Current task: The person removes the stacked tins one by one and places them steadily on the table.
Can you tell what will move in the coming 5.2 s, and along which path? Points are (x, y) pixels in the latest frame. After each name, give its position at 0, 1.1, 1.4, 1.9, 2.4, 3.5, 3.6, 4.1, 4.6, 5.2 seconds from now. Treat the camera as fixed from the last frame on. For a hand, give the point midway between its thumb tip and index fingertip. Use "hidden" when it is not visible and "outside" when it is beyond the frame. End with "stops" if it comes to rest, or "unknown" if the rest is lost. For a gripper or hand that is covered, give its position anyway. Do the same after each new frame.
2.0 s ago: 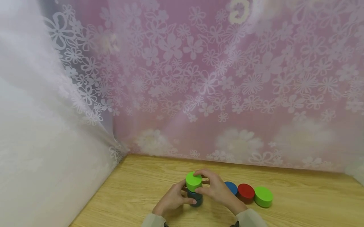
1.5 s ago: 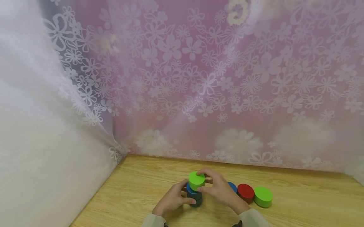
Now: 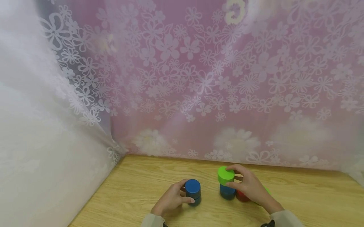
green round tin: (226, 175) (239, 179) (242, 180) (246, 181) (253, 181) (270, 183) (271, 183) (278, 187) (280, 191) (279, 198)
right hand: (228, 176) (241, 179) (244, 180) (247, 181) (254, 182) (271, 183) (273, 183) (280, 186) (282, 191) (283, 199)

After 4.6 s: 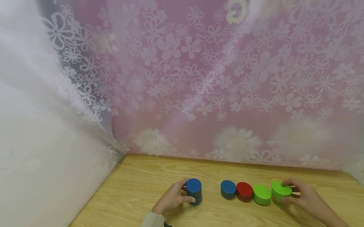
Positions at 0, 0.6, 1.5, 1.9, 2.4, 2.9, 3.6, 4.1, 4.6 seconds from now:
green round tin: (281, 191) (280, 198) stops
right hand: (283, 191) (284, 199) (239, 178) (217, 180) (203, 183) (199, 187) (196, 188) (196, 188) (200, 185)

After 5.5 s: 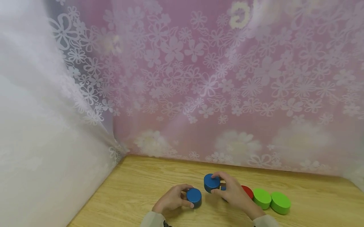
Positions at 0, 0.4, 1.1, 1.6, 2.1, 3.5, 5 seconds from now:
blue round tin: (212, 183) (221, 182) (240, 180) (250, 180) (258, 182) (279, 190) (296, 199)
right hand: (213, 183) (222, 182) (241, 181) (251, 181) (260, 183) (279, 189) (296, 198)

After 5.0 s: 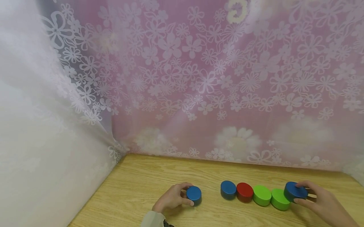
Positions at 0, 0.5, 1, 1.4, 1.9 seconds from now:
blue round tin: (295, 192) (301, 192) (300, 201) stops
blue round tin: (194, 195) (194, 195) (194, 195) (195, 194) (206, 188)
left hand: (198, 194) (199, 193) (199, 193) (200, 192) (208, 187)
right hand: (295, 190) (300, 191) (301, 201) (298, 195) (297, 184)

